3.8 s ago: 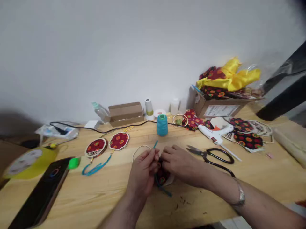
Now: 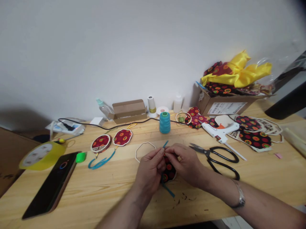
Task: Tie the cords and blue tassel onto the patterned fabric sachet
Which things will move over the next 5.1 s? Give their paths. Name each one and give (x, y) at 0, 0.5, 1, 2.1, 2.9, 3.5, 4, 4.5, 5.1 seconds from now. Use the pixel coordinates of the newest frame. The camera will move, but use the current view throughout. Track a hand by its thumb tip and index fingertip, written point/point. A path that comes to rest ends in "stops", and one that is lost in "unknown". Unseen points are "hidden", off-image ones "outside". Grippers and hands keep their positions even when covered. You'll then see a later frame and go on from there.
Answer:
blue thread tassel: (163, 183) (162, 183) (162, 184) (171, 145) (171, 160) (165, 161) (166, 169) (168, 173) (169, 179)
left hand: (166, 149)/(169, 151) (162, 147)/(165, 146) (166, 150)/(169, 154) (167, 152)/(171, 152) (166, 149)/(167, 162) (166, 150)/(168, 157) (167, 150)/(169, 154) (168, 151)/(170, 154) (166, 150)/(167, 153)
right hand: (168, 154)/(164, 156) (169, 154)/(162, 150) (166, 152)/(163, 151) (181, 132)/(179, 137) (172, 159)/(167, 163) (172, 180)/(170, 189) (175, 197)/(175, 210) (178, 209)/(179, 216) (213, 161)/(207, 158)

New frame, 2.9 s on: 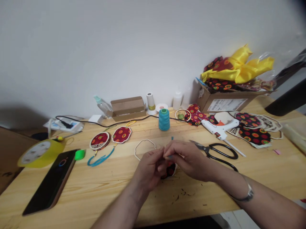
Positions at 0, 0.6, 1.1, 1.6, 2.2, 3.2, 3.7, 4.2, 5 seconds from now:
blue thread tassel: (169, 157) (164, 158) (165, 165) (167, 169) (168, 175) stops
black scissors: (209, 151) (209, 151) (209, 151) (209, 151) (207, 151) (184, 150) (180, 152) stops
left hand: (165, 146)/(166, 159) (165, 147)/(167, 154) (166, 146)/(167, 151) (166, 148)/(169, 151) (165, 147)/(166, 150) (164, 146)/(165, 148) (165, 146)/(164, 152) (166, 146)/(167, 149) (165, 146)/(167, 149)
right hand: (171, 156)/(166, 160) (171, 177)/(169, 185) (174, 193)/(173, 206) (177, 205)/(177, 211) (211, 158)/(205, 154) (182, 161)/(193, 157) (179, 164)/(190, 162) stops

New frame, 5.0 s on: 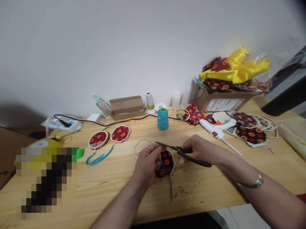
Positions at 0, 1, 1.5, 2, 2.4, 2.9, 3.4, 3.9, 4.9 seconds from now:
blue thread tassel: (167, 173) (165, 169) (164, 168) (160, 151) (164, 144) (165, 143) (167, 145) (161, 153) (183, 170)
black scissors: (180, 151) (206, 150) (199, 152) stops
left hand: (164, 145)/(165, 148) (159, 142)/(160, 145) (155, 141)/(156, 144) (151, 139)/(152, 140) (150, 139)/(152, 140) (151, 140)/(152, 141) (149, 139)/(151, 140) (155, 142)/(159, 144) (147, 147)/(156, 146)
right hand: (179, 161)/(188, 162) (213, 156)/(218, 157) (157, 156)/(146, 149) (167, 151)/(170, 157) (175, 136)/(180, 142) (179, 131)/(181, 137) (181, 137)/(180, 142) (161, 155)/(154, 157) (195, 170)/(200, 175)

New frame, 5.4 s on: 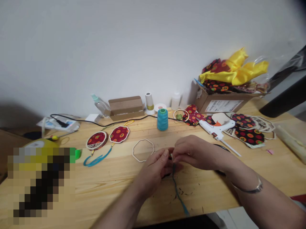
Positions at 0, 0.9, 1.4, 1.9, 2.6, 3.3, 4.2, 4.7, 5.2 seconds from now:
blue thread tassel: (176, 186) (164, 186) (164, 198) (167, 201) (168, 200) (167, 200) (165, 189) (164, 182) (161, 176)
left hand: (171, 151)/(180, 150) (175, 155)/(176, 164) (181, 165)/(178, 177) (185, 178)/(187, 188) (185, 178)/(186, 188) (183, 173)/(184, 182) unknown
right hand: (176, 158)/(177, 164) (174, 142)/(174, 146) (177, 119)/(179, 124) (170, 126)/(170, 122) (170, 125)/(173, 129) (157, 32)/(165, 37) (176, 151)/(178, 154) (179, 158)/(180, 160) (177, 132)/(181, 137)

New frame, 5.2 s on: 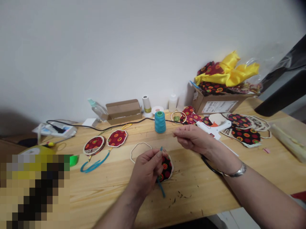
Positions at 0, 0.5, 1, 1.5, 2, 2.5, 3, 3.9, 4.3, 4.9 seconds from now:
left hand: (163, 152)/(167, 156) (159, 148)/(163, 152) (158, 148)/(162, 150) (161, 150)/(165, 153) (161, 150)/(164, 151) (162, 149)/(162, 156) (161, 150)/(162, 159) (162, 150)/(164, 156) (162, 149)/(164, 154) (161, 148)/(162, 153)
right hand: (173, 134)/(177, 140) (169, 148)/(170, 149) (164, 146)/(163, 147) (165, 142)/(167, 144) (166, 139)/(168, 141) (161, 157)/(160, 158) (161, 152)/(163, 150) (162, 148)/(163, 148) (167, 134)/(164, 144) (164, 146)/(159, 143)

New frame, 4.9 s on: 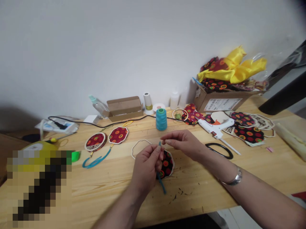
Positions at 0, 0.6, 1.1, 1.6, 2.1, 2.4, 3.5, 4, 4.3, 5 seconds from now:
blue thread tassel: (159, 176) (159, 175) (158, 175) (159, 176) (163, 160) (162, 162) (167, 147) (175, 139) (178, 136) (187, 127)
left hand: (162, 145)/(163, 150) (160, 144)/(161, 147) (160, 145)/(162, 149) (167, 150)/(167, 159) (164, 148)/(170, 151) (166, 149)/(170, 153) (168, 150)/(170, 155) (169, 150)/(170, 156) (169, 150)/(171, 155) (153, 145)/(154, 139)
right hand: (165, 143)/(161, 141) (166, 159)/(164, 163) (164, 150)/(160, 145) (166, 151)/(163, 148) (166, 143)/(168, 144) (167, 141)/(168, 143) (170, 133)/(169, 138) (185, 119)/(186, 127) (188, 117)/(191, 124) (193, 115)/(197, 120)

